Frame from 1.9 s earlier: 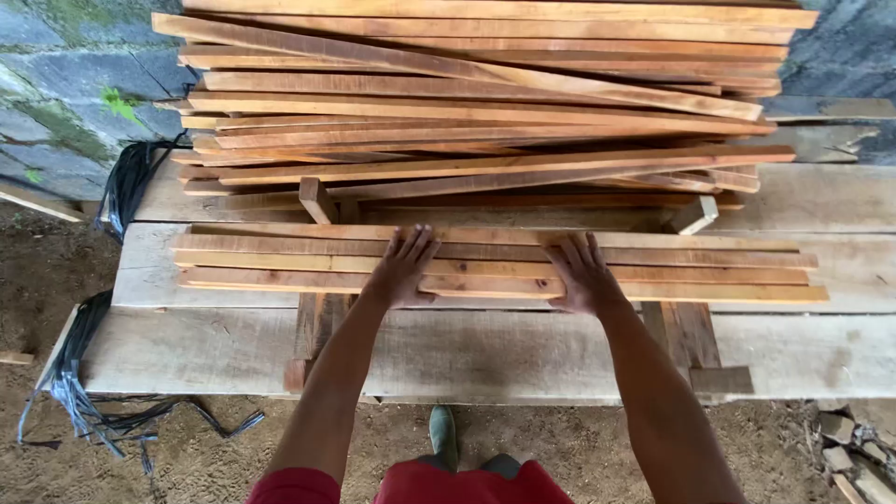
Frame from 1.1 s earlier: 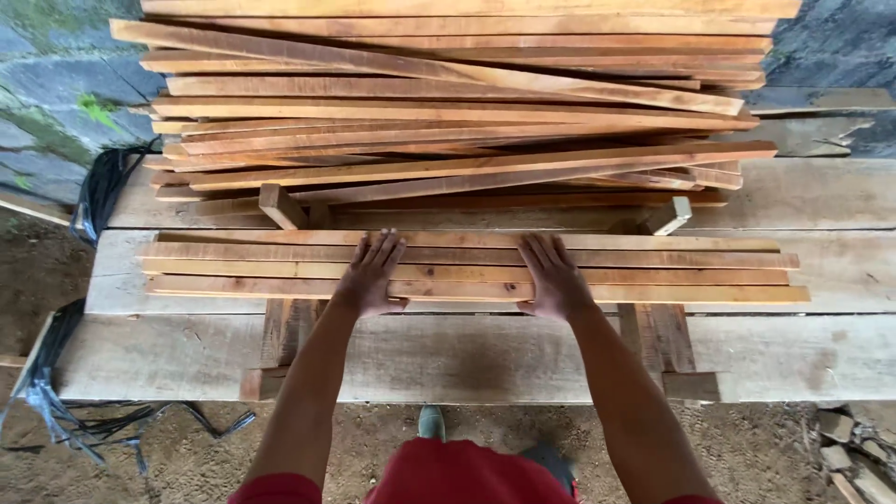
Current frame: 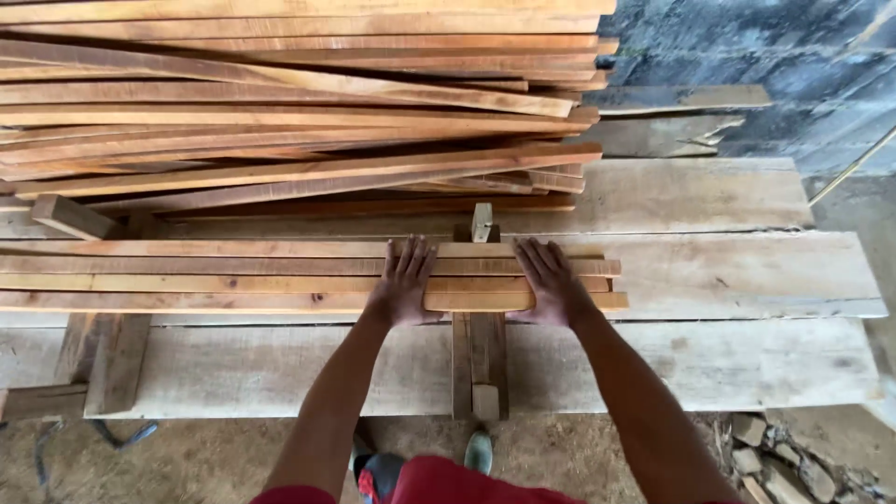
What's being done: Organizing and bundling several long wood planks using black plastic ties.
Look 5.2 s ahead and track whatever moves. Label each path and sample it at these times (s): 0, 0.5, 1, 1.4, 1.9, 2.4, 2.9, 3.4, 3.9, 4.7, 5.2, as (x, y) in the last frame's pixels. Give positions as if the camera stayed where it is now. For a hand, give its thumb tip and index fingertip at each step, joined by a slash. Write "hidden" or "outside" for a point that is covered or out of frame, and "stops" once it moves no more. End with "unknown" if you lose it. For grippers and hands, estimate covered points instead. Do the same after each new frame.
left hand: (439, 316)/(436, 247) (436, 315)/(436, 250) (438, 318)/(437, 251) (372, 313)/(384, 255) (254, 316)/(252, 256) (249, 316)/(247, 254) (251, 313)/(246, 252) (235, 322)/(250, 262) (82, 282)/(67, 241) (88, 289)/(78, 247) (11, 283)/outside
right hand: (507, 318)/(513, 248) (510, 316)/(510, 250) (512, 313)/(508, 252) (443, 317)/(471, 248) (369, 318)/(356, 246) (359, 319)/(348, 245) (361, 315)/(351, 243) (336, 323)/(340, 247) (204, 304)/(196, 233) (196, 310)/(176, 241) (176, 306)/(178, 243)

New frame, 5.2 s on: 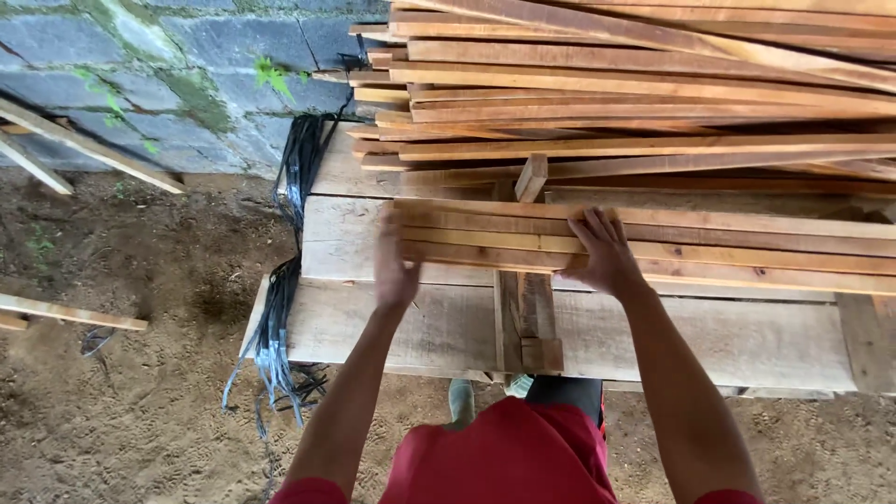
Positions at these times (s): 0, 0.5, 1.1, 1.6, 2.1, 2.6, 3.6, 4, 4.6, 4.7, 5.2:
left hand: (422, 249)/(401, 211) (393, 272)/(378, 245) (386, 274)/(377, 247) (395, 277)/(386, 246) (396, 282)/(386, 248) (412, 279)/(399, 244) (405, 270)/(402, 246) (390, 259)/(381, 234) (386, 278)/(381, 234) (390, 279)/(385, 233) (401, 282)/(404, 230)
right hand: (559, 279)/(567, 219) (572, 270)/(581, 252) (575, 272)/(581, 246) (578, 282)/(581, 263) (576, 280)/(579, 264) (570, 272)/(570, 264) (575, 271)/(572, 265) (551, 262)/(556, 232) (581, 259)/(584, 241) stops

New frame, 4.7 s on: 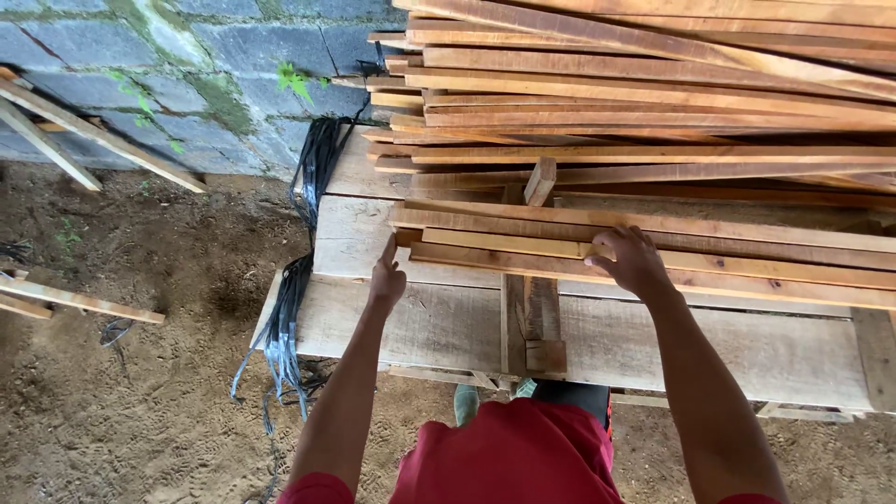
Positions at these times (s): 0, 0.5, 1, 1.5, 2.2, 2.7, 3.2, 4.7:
left hand: (398, 279)/(394, 233) (409, 281)/(414, 231) (395, 267)/(399, 233) (390, 244)/(386, 214) (404, 258)/(407, 217) (413, 258)/(416, 217) (404, 260)/(397, 221) (399, 248)/(411, 205)
right hand: (590, 263)/(595, 245) (584, 263)/(588, 245) (573, 256)/(581, 234) (557, 240)/(560, 222) (596, 245)/(599, 224) (588, 240)/(588, 222) (580, 233)/(585, 216) (581, 231)/(588, 210)

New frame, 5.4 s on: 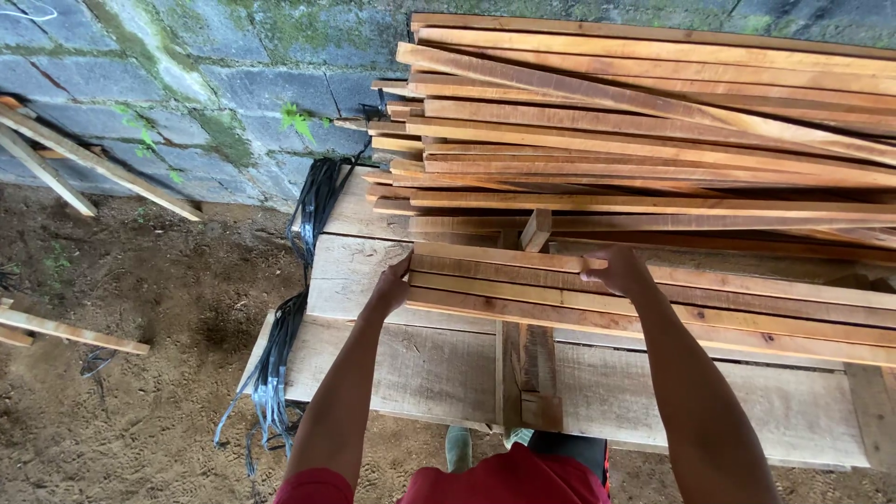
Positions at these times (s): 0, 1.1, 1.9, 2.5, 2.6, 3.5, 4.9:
left hand: (399, 293)/(416, 251) (478, 316)/(483, 256) (474, 320)/(479, 256) (567, 309)/(568, 264) (586, 331)/(581, 266) (605, 335)/(620, 266) (592, 315)/(596, 311)
right hand: (586, 278)/(586, 257) (585, 294)/(593, 268) (587, 288)/(594, 269) (688, 338)/(690, 285) (685, 336)/(684, 282) (748, 347)/(768, 296) (871, 344)/(837, 340)

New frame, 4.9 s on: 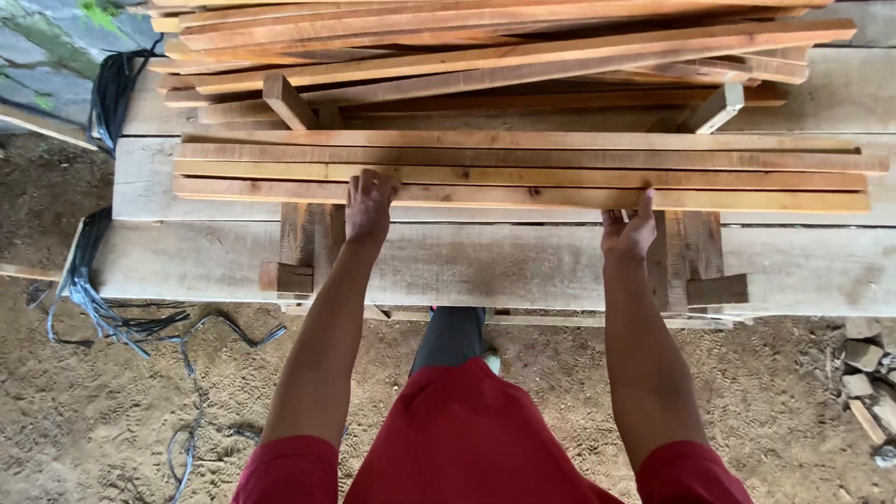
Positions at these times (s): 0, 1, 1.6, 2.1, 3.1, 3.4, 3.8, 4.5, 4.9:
pair of wood planks, pinkish with dark knots: (511, 196) (500, 213) (500, 204) (503, 203) (503, 218) (505, 225) (510, 218) (505, 234) (505, 236)
left hand: (394, 195)/(393, 191) (389, 215)/(388, 197) (385, 201)/(382, 197) (385, 197)/(382, 196) (389, 223)/(385, 217) (380, 233)/(383, 211) (378, 219)/(378, 207) (383, 234)/(388, 221) (447, 238)/(453, 224)
right hand: (658, 189)/(641, 192) (597, 213)/(618, 189) (592, 219)/(599, 193) (589, 217)/(598, 193) (589, 230)/(606, 218) (596, 236)/(604, 214) (600, 235)/(600, 217) (605, 251)/(599, 229) (498, 242)/(488, 230)

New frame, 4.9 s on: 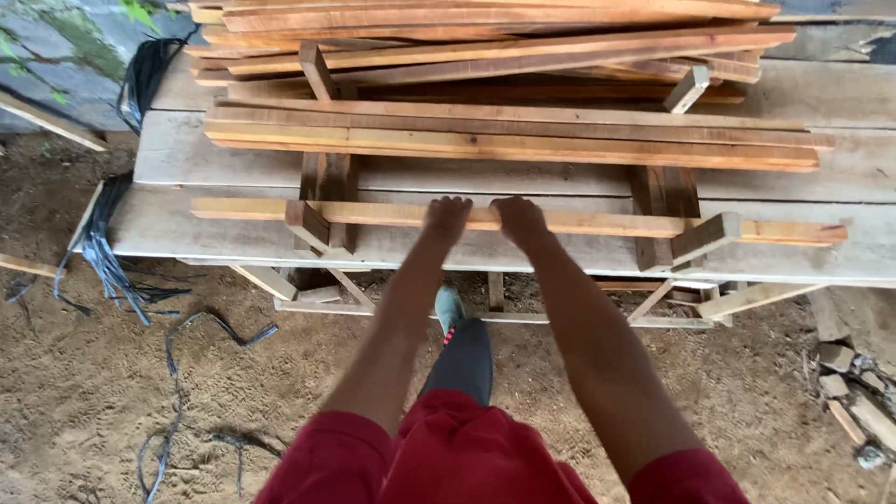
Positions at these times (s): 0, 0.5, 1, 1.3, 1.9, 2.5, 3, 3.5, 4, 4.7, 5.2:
pair of yellow-orange wood planks: (510, 147) (510, 147) (510, 147) (510, 147) (511, 135) (500, 140) (498, 158) (501, 152) (500, 160) (507, 165) (507, 164)
left hand: (458, 220)/(463, 207) (375, 219)/(378, 206) (415, 218)/(381, 209) (407, 199)/(380, 203) (414, 141)/(406, 121) (415, 148)/(411, 137) (415, 173)/(411, 166) (417, 182)/(416, 151) (421, 178)/(415, 147) (428, 185)/(413, 161) (429, 191)/(415, 155)
right hand: (506, 223)/(496, 213) (633, 235)/(623, 213) (585, 215)/(622, 220) (594, 195)/(628, 208) (645, 143)/(623, 153) (645, 158)/(625, 158) (642, 187)/(625, 177) (581, 162)/(600, 141) (577, 183)/(591, 158) (579, 185)/(596, 160) (574, 177)/(594, 164)

